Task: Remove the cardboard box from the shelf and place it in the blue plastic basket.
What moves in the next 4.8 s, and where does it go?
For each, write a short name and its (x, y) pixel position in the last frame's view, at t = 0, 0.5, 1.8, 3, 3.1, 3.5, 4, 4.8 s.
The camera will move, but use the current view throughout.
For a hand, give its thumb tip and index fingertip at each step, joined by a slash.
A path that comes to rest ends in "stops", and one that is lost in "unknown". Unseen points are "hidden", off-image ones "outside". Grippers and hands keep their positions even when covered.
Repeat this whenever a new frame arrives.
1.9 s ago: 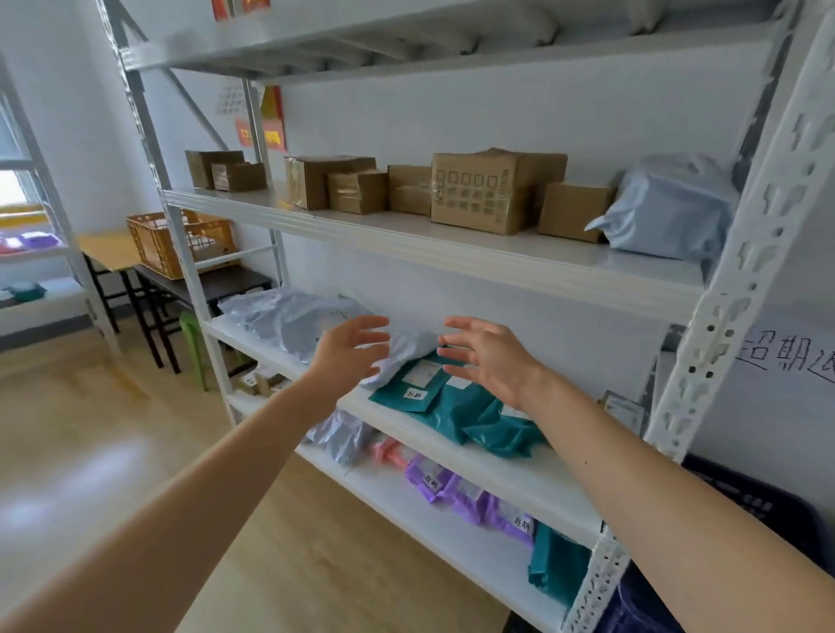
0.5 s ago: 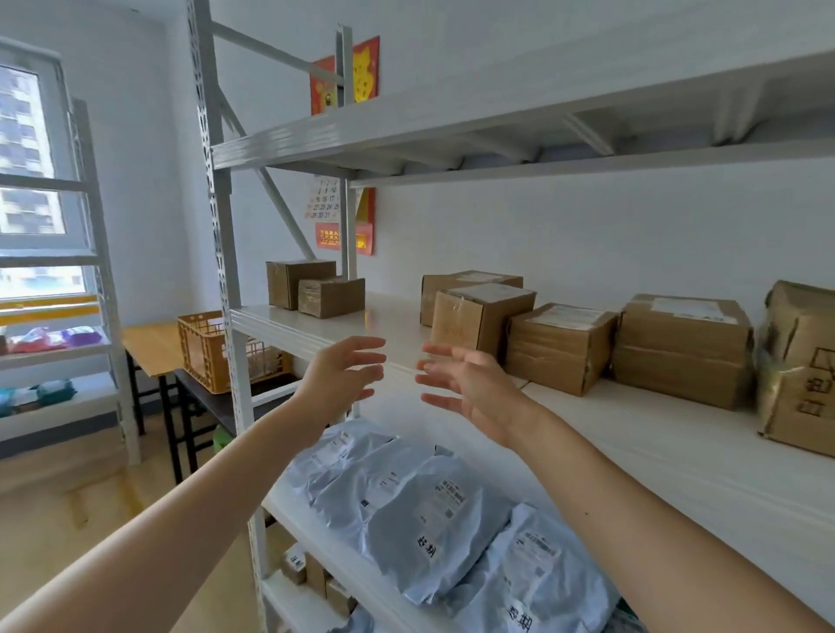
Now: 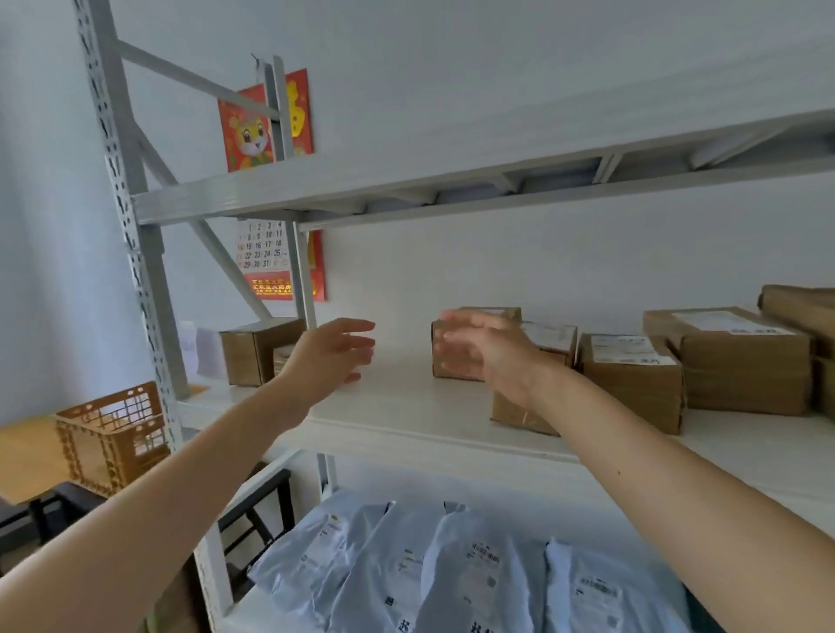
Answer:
cardboard box with red 3-2-4 writing: (467, 339) (467, 339) (473, 343) (413, 282) (407, 283) (377, 321) (361, 355) (355, 355)
left hand: (372, 352)/(378, 328) (410, 305)/(413, 294) (454, 318)/(453, 325) (386, 278)/(386, 268) (381, 278)/(380, 274) (358, 299)/(358, 304) (336, 333)/(341, 334) (370, 292)/(380, 279)
right hand: (443, 337)/(435, 319) (482, 282)/(475, 269) (505, 319)/(504, 325) (450, 286)/(458, 249) (445, 286)/(453, 248) (417, 307)/(421, 287) (398, 333)/(396, 333) (425, 290)/(435, 288)

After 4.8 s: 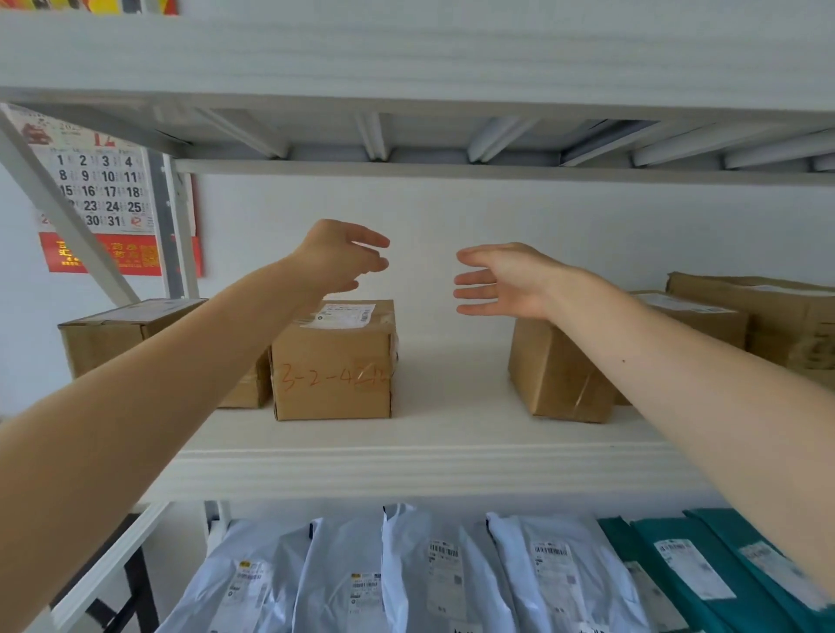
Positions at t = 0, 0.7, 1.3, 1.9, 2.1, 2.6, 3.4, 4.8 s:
narrow taped cardboard box: (558, 371) (558, 371) (559, 363) (558, 341) (556, 326) (531, 293) (469, 351) (554, 357)
left hand: (383, 263)/(389, 245) (545, 284)/(546, 274) (556, 327)/(540, 331) (551, 321)/(538, 311) (546, 315)/(525, 293) (505, 297)/(486, 285) (442, 324)/(442, 323) (621, 320)/(608, 316)
right hand: (454, 264)/(455, 262) (623, 274)/(619, 271) (604, 326)/(585, 325) (598, 340)/(581, 307) (591, 336)/(580, 292) (561, 308)/(553, 257) (495, 324)/(482, 326) (689, 329)/(673, 322)

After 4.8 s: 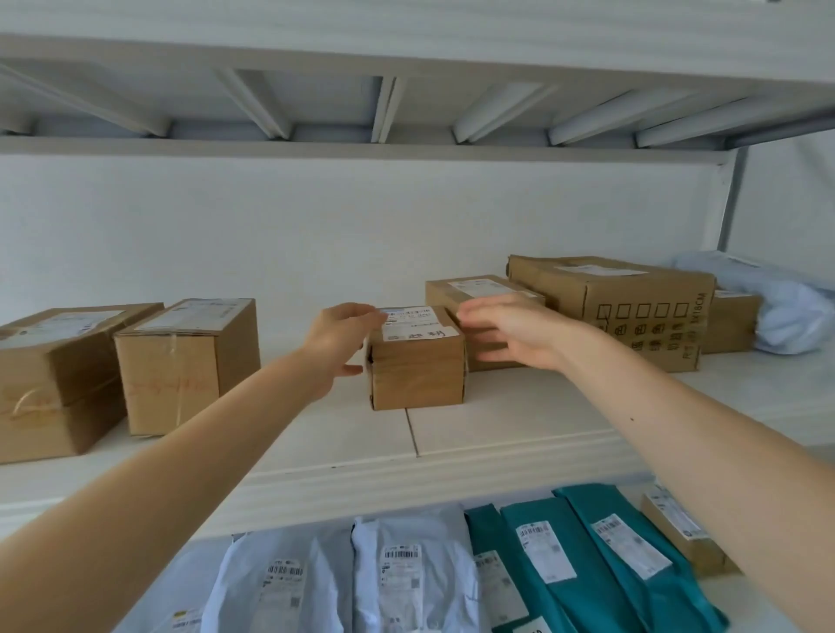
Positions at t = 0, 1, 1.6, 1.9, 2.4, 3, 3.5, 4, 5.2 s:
small cardboard box with blue-marked label and handwritten sticker: (415, 356) (429, 335) (524, 317) (704, 364) outside outside outside outside (818, 608)
left hand: (384, 314)/(381, 309) (386, 330)/(365, 307) (470, 322)/(448, 278) (640, 371)/(603, 314) outside outside outside outside outside/(811, 592)
right hand: (456, 320)/(451, 312) (469, 325)/(457, 302) (587, 337)/(576, 286) (799, 399)/(787, 332) outside outside outside outside outside/(830, 568)

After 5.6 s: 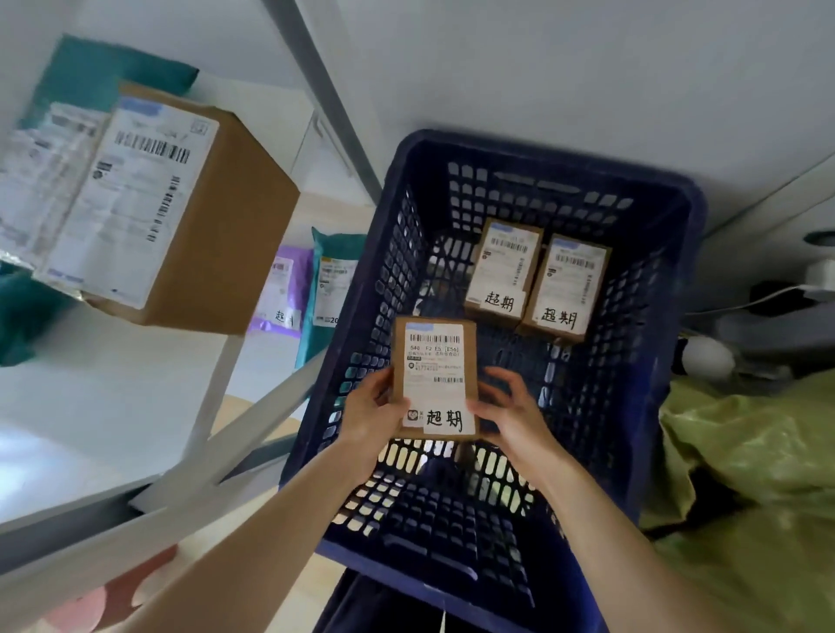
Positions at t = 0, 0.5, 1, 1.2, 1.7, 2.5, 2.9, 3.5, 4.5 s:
small cardboard box with blue-marked label and handwritten sticker: (434, 378) (436, 358) (429, 358) (426, 361) (429, 365) (429, 338) (436, 308) (440, 284) (441, 273)
left hand: (404, 406)/(398, 368) (409, 376)/(399, 341) (395, 386)/(394, 356) (395, 394)/(388, 364) (432, 394)/(428, 405) (426, 378)/(425, 372) (434, 350)/(431, 337) (439, 328)/(439, 316) (457, 328)/(453, 314)
right hand: (464, 403)/(478, 373) (458, 383)/(471, 352) (446, 387)/(469, 352) (445, 388)/(464, 353) (498, 335)/(461, 293) (521, 333)/(472, 282) (522, 338)/(487, 281) (513, 341)/(503, 283) (505, 343)/(505, 284)

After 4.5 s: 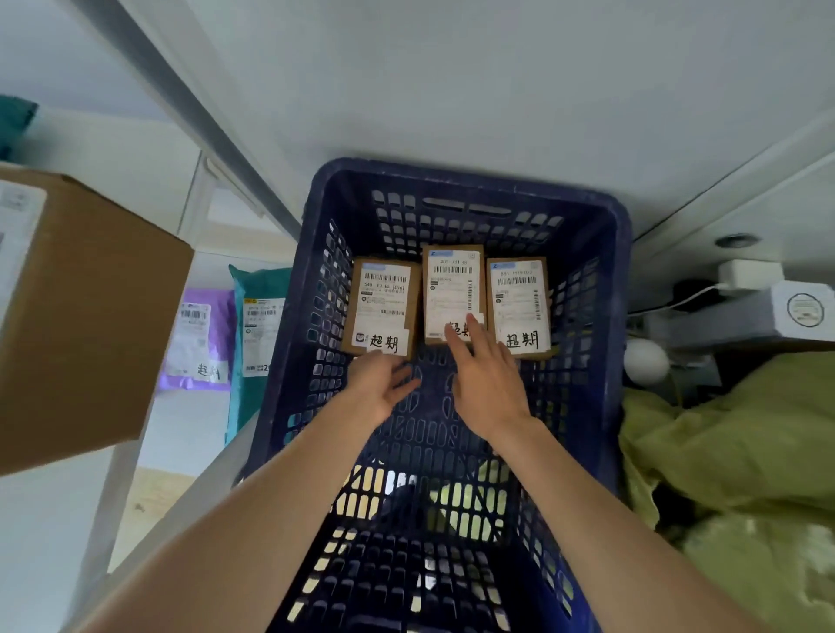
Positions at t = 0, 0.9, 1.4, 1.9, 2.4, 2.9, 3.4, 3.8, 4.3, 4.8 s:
small cardboard box with blue-marked label and handwritten sticker: (381, 307) outside hidden hidden hidden hidden hidden hidden hidden hidden
small taller cardboard box with handwritten sticker: (454, 294) (458, 310) (458, 310) (458, 310) hidden hidden hidden hidden hidden hidden
left hand: (405, 366)/(399, 349) outside unknown
right hand: (458, 377)/(450, 314) outside unknown

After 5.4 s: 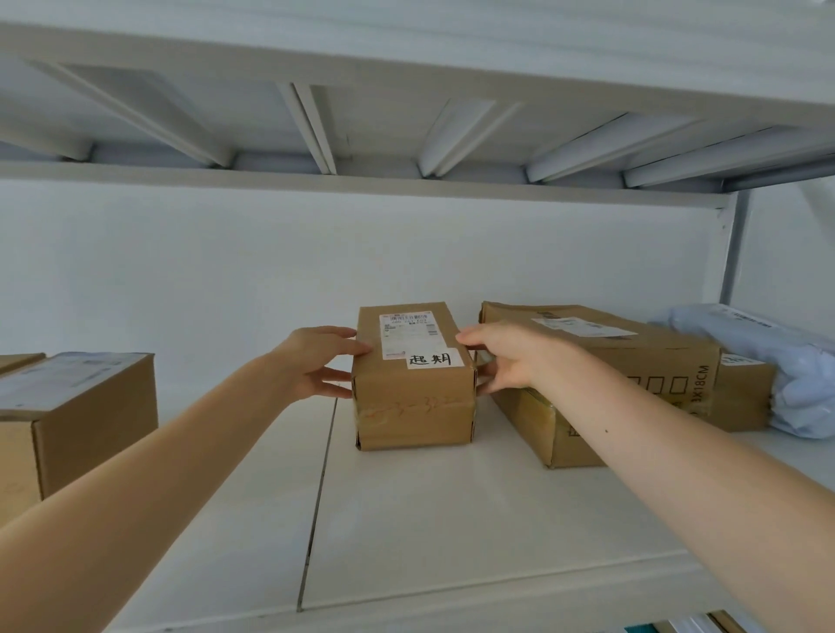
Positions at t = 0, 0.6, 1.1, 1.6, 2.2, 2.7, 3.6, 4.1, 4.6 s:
larger cardboard box with red-marked label and handwritten sticker: (412, 375) (404, 331) (395, 349) (551, 376) outside outside outside outside outside
left hand: (372, 352)/(364, 337) (350, 340)/(340, 298) (315, 370)/(311, 314) (466, 411)/(456, 335) outside outside outside outside outside
right hand: (456, 344)/(450, 343) (459, 335)/(458, 300) (459, 367)/(458, 312) (655, 418)/(650, 343) outside unknown

